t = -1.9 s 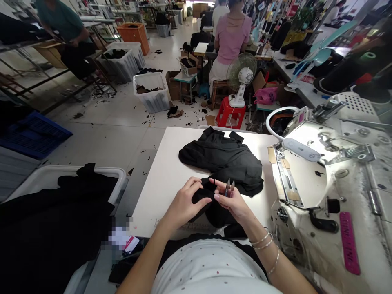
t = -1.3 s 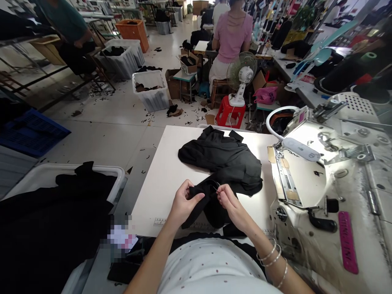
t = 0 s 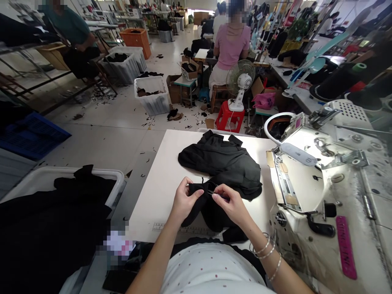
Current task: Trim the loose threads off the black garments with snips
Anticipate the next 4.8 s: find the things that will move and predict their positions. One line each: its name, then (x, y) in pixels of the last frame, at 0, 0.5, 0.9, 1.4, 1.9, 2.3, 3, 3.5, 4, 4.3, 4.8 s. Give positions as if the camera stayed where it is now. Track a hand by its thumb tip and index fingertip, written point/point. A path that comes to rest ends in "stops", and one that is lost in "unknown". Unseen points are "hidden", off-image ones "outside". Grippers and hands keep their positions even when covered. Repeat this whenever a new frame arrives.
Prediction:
thread snips: (213, 193) (211, 193) (210, 193) (232, 185) (224, 171) (236, 176) (217, 184) (237, 179) (217, 204) (224, 203) (230, 208)
black garment: (208, 207) (208, 209) (208, 209) (187, 199) hidden hidden hidden hidden hidden hidden hidden
black garment: hidden hidden hidden hidden (218, 161) (217, 164) (202, 175) (207, 184) (199, 199) (198, 212) (198, 220)
left hand: (204, 189)/(192, 189) (205, 191)/(194, 190) (205, 192)/(195, 191) (171, 185)/(161, 185) unknown
right hand: (213, 195)/(215, 198) (211, 194)/(213, 197) (210, 192)/(213, 198) (231, 179)/(228, 185) (222, 174)/(223, 169) (231, 175)/(231, 177) (212, 186)/(214, 177) (229, 179)/(229, 178) (202, 206)/(207, 210) (205, 212)/(201, 207) (213, 212)/(204, 204)

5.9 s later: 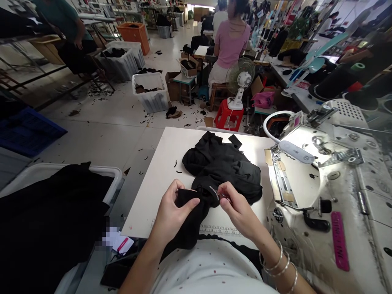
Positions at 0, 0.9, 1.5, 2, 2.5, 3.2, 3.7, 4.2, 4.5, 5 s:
thread snips: (217, 194) (213, 200) (212, 198) (230, 175) (220, 177) (208, 178) (252, 187) (207, 192) (215, 193) (214, 194)
black garment: (196, 208) (198, 213) (198, 213) (163, 207) hidden hidden hidden hidden hidden hidden
black garment: hidden hidden hidden hidden (216, 164) (210, 190) (206, 188) (194, 200) (198, 200) (199, 204)
left hand: (198, 196)/(182, 197) (203, 200)/(189, 198) (203, 203)/(191, 200) (163, 195)/(158, 195) unknown
right hand: (219, 195)/(218, 200) (212, 201)/(214, 207) (211, 201)/(212, 205) (231, 177)/(228, 181) (221, 180)/(219, 178) (203, 178)/(207, 177) (236, 181)/(246, 182) (199, 197)/(200, 194) (205, 198)/(207, 197) (204, 198)/(206, 199)

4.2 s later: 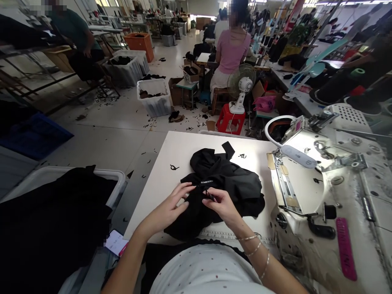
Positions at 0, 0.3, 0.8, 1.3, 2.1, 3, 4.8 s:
thread snips: (210, 196) (218, 198) (216, 198) (215, 195) (213, 199) (214, 200) (217, 185)
black garment: (197, 204) (201, 204) (202, 208) (201, 208) (202, 209) (203, 212) hidden
left hand: (188, 200)/(196, 193) (195, 193)/(200, 194) (193, 196)/(196, 196) (194, 192)/(192, 193) (194, 192)/(194, 193) (198, 195)/(198, 196) unknown
right hand: (201, 201)/(203, 198) (208, 203)/(210, 201) (207, 203)/(209, 203) (216, 195)/(210, 201) (211, 201)/(212, 207) (214, 200)/(214, 206) (214, 187)/(215, 183)

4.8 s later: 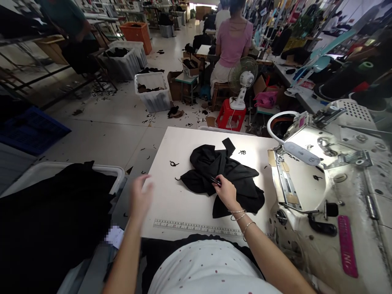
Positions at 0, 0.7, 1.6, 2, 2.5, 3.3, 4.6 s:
thread snips: (216, 181) (221, 209) (214, 188) (215, 186) (230, 201) (226, 196) (215, 184)
black garment: (211, 173) (209, 189) (202, 195) (202, 199) (207, 202) (206, 208) (203, 199)
right hand: (213, 184)/(215, 180) (216, 209)/(219, 214) (214, 187)/(208, 188) (207, 184)/(206, 191) (213, 205)/(207, 194) (229, 196)/(226, 197) (218, 183)/(217, 190)

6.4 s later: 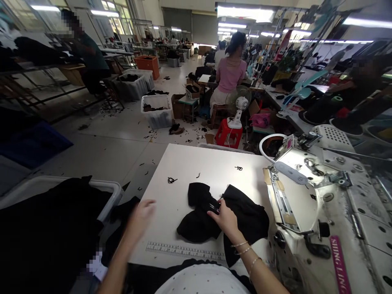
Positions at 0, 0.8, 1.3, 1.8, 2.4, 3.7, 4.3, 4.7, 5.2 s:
thread snips: (214, 207) (239, 209) (210, 196) (215, 199) (221, 206) (224, 207) (214, 208) stops
black garment: (214, 216) (219, 188) (216, 186) (216, 192) (215, 210) (210, 218) (208, 221) stops
left hand: (167, 204)/(168, 199) (192, 202)/(192, 198) (194, 193)/(195, 199) (198, 199)/(202, 198) (209, 205)/(216, 212) (208, 204)/(197, 204) (204, 204)/(191, 203) stops
right hand: (211, 213)/(215, 206) (232, 204)/(233, 204) (207, 194)/(204, 195) (204, 200)/(205, 196) (209, 211)/(210, 211) (208, 208)/(204, 198) (216, 207)/(217, 213) (215, 207)/(215, 212) (214, 209)/(215, 210)

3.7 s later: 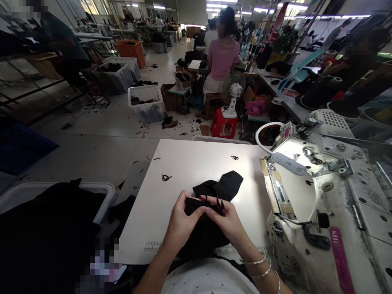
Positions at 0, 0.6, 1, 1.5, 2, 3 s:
thread snips: (220, 206) (210, 209) stops
black garment: (207, 219) (204, 224) (204, 225) stops
right hand: (204, 210)/(200, 198) (213, 208)/(214, 213) (211, 208)/(212, 213) (211, 210)/(211, 211) (214, 207)/(214, 212) (212, 210)/(211, 211)

